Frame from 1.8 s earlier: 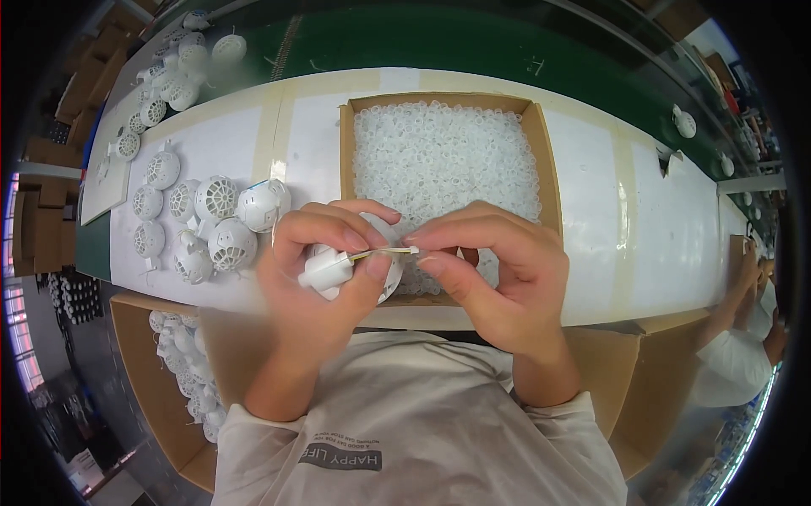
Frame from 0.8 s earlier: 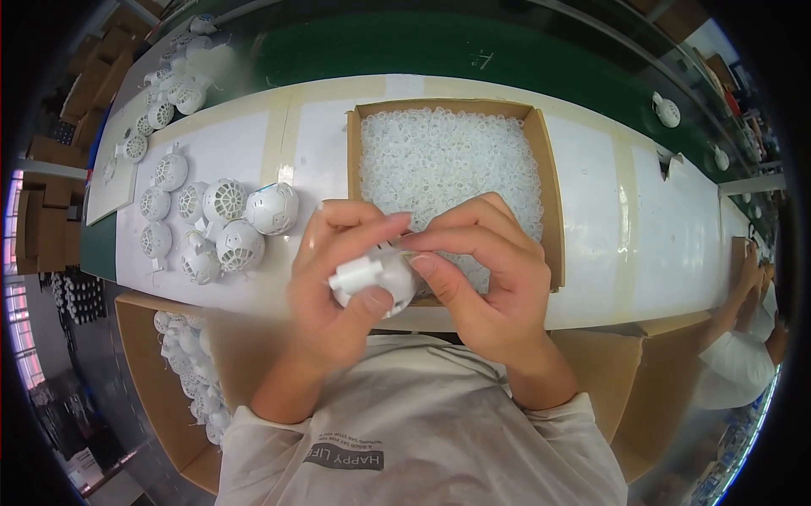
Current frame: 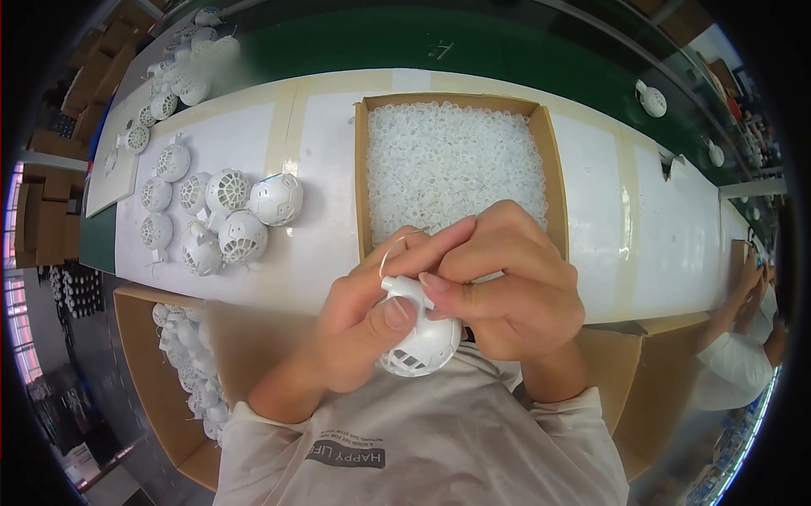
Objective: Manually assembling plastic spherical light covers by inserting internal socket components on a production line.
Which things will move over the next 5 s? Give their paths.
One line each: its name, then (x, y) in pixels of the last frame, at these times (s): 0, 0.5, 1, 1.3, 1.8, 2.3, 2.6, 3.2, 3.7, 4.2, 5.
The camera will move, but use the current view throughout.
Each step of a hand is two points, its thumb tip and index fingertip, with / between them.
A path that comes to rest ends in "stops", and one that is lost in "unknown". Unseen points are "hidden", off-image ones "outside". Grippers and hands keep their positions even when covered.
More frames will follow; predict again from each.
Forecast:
white spherical light cover: (418, 334) (416, 320) (416, 329) (384, 296) (366, 263) (352, 240) (349, 227) (351, 215) (333, 225) (328, 212) (336, 216)
left hand: (421, 313)/(453, 227) (443, 345)/(452, 223) (417, 384)/(454, 261) (393, 343)/(386, 238) (346, 289)/(307, 142) (403, 259)/(356, 163) (403, 242)/(380, 152) (393, 219)/(391, 143) (344, 229)/(360, 191) (323, 203)/(340, 201) (324, 197)/(342, 193)
right hand: (425, 293)/(433, 290) (462, 284)/(469, 272) (458, 219)/(460, 212) (479, 206)/(482, 200) (462, 205)/(464, 199) (424, 224)/(425, 219) (436, 246)/(439, 230) (453, 225)/(456, 210) (425, 245)/(426, 234) (415, 240)/(419, 235) (426, 237)/(431, 227)

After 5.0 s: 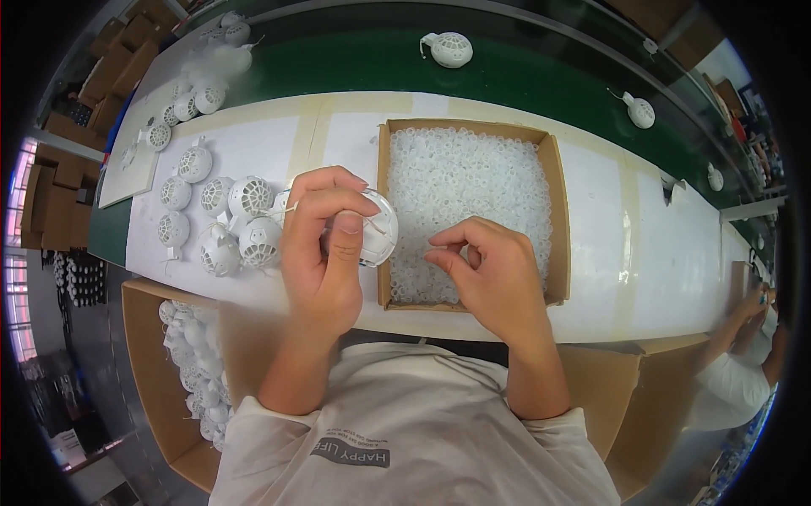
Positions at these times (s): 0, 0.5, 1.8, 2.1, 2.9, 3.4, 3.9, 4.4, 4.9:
white spherical light cover: (360, 228) (362, 228) (392, 272) (406, 286) (423, 340) (204, 346) hidden hidden hidden
white spherical light cover with blue cap: (194, 163) (194, 163) (194, 163) (194, 163) (194, 163) (194, 163) (194, 163) (203, 150) (275, 189)
small translucent plastic ring: (428, 248) (457, 225) (421, 257) (434, 267) hidden hidden hidden hidden hidden
left hand: (350, 210)/(366, 207) (358, 212)/(373, 210) (449, 329)/(417, 199) (456, 353)/(415, 193) (482, 367)/(456, 224) (235, 390)/(189, 295) (184, 170)/(178, 141) (214, 146)/(214, 127) (229, 149)/(248, 118)
right hand: (438, 253)/(442, 244) (467, 233)/(469, 225) (429, 269)/(429, 249) (436, 274)/(433, 258) (467, 289)/(479, 295) (423, 262)/(427, 239) (435, 227)/(438, 216) (432, 235)/(437, 234) (435, 237)/(435, 225)

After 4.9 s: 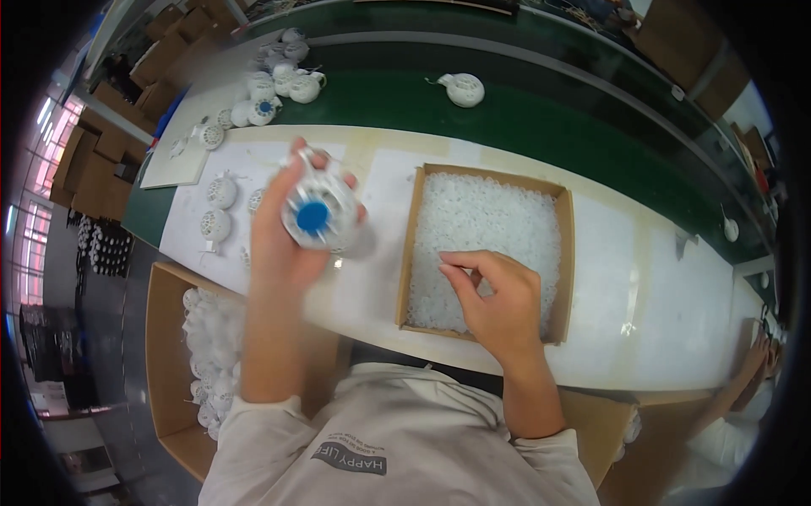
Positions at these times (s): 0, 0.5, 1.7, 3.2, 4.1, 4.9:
white spherical light cover with blue cap: (319, 210) (399, 297) (432, 340) (428, 321) (417, 328) (421, 343)
small translucent plastic ring: (440, 259) (443, 276) hidden hidden hidden hidden
left hand: (284, 169)/(302, 144) (396, 278)/(397, 248) (425, 363)/(462, 286) (438, 404)/(471, 269) (427, 398)/(455, 301) (422, 420)/(454, 279)
right hand: (452, 271)/(453, 260) (446, 283)/(448, 259) (448, 335)/(455, 310) (433, 342)/(436, 307) (421, 346)/(423, 308) (428, 359)/(422, 324)

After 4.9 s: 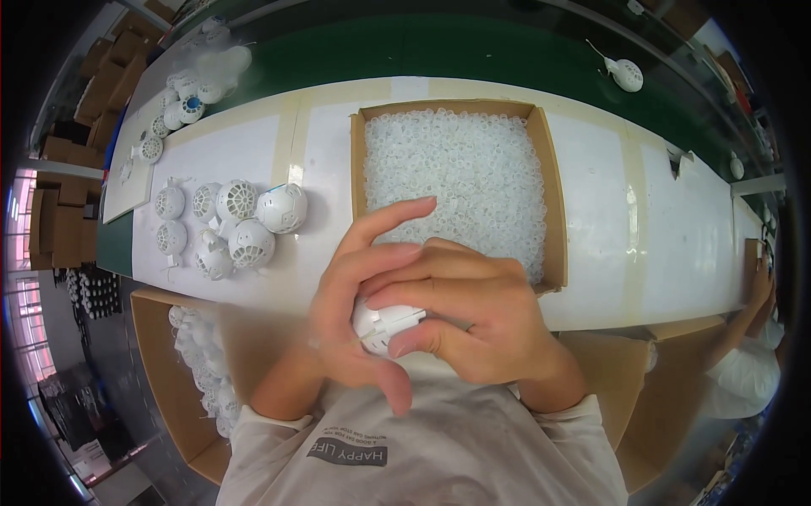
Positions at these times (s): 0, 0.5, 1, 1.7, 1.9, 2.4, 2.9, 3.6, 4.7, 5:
white spherical light cover with blue cap: (387, 324) (377, 323) (351, 304) (377, 322) (375, 321) (362, 309) (367, 325) (369, 297) (374, 317) (374, 307)
left hand: (405, 416)/(402, 243) (413, 389)/(419, 280) (321, 408)/(368, 215) (300, 286)/(390, 238) (336, 334)/(386, 260) (357, 407)/(366, 283) (421, 349)/(412, 281) (331, 364)/(382, 212) (354, 387)/(398, 267) (383, 374)/(408, 251)
right hand: (401, 340)/(384, 301) (373, 334)/(377, 302) (364, 327)/(359, 292) (412, 282)/(417, 270) (417, 296)/(419, 286) (391, 331)/(395, 279) (374, 346)/(358, 299) (416, 308)/(421, 253) (421, 290)/(433, 262) (406, 316)/(415, 282)

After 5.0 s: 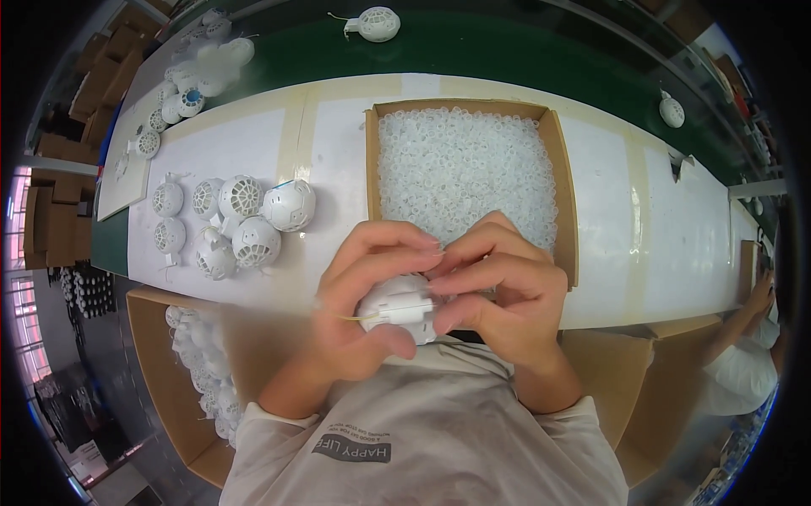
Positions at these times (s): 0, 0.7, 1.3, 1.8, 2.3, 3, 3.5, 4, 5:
white spherical light cover with blue cap: (399, 310) (410, 334) (420, 345) (421, 344) (348, 251) (369, 254) (374, 238) (385, 240) (451, 282)
left hand: (410, 378)/(430, 252) (395, 349)/(446, 232) (416, 396)/(430, 209) (419, 357)/(448, 223) (262, 229)/(315, 150) (389, 266)/(356, 180) (403, 246)/(418, 208) (413, 255)/(431, 205) (460, 288)/(497, 188)
right hand: (426, 317)/(437, 283) (432, 312)/(422, 294) (431, 322)/(424, 301) (439, 328)/(456, 323) (451, 235)/(457, 216) (467, 228)/(468, 226) (489, 257)/(495, 244) (462, 257)/(464, 236) (497, 248)/(497, 245)

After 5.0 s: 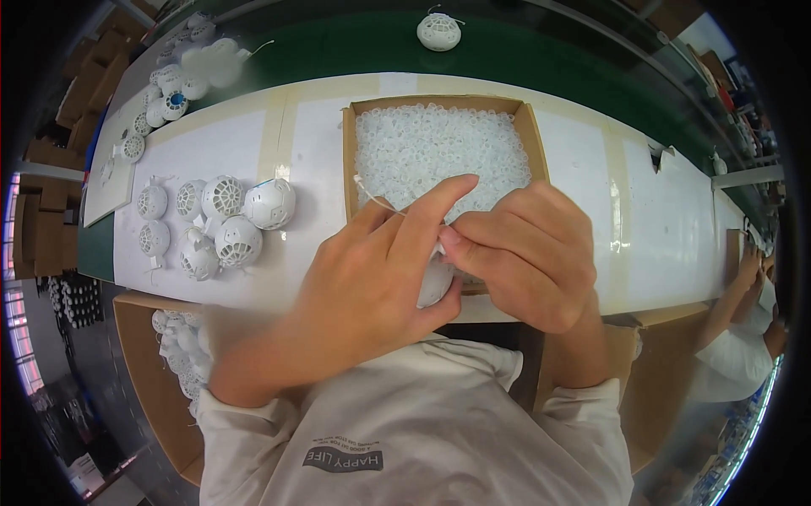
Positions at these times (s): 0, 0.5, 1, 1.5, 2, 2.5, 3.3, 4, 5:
white spherical light cover with blue cap: (426, 272) (333, 294) hidden hidden hidden hidden hidden hidden hidden
white spherical light cover: (132, 147) (132, 147) (132, 147) (132, 144) (160, 156) (372, 218) (355, 247) (396, 283) (420, 288)
small translucent plastic ring: hidden hidden hidden hidden hidden (447, 210) (459, 255) hidden hidden
left hand: (436, 279)/(466, 176) (354, 314)/(377, 201) (122, 270)/(111, 233) (147, 143)/(119, 135) (142, 160)/(148, 118) (348, 188)/(352, 146) (409, 222)/(373, 223) (431, 304)/(418, 240) (464, 365)/(442, 193)
right hand: (470, 236)/(467, 232) (420, 269)/(427, 253) (437, 226)/(438, 215) (436, 225)/(439, 216) (435, 220)/(435, 211) (444, 225)/(451, 203) (444, 270)/(455, 242) (420, 298)/(421, 275) (441, 281)/(439, 247)

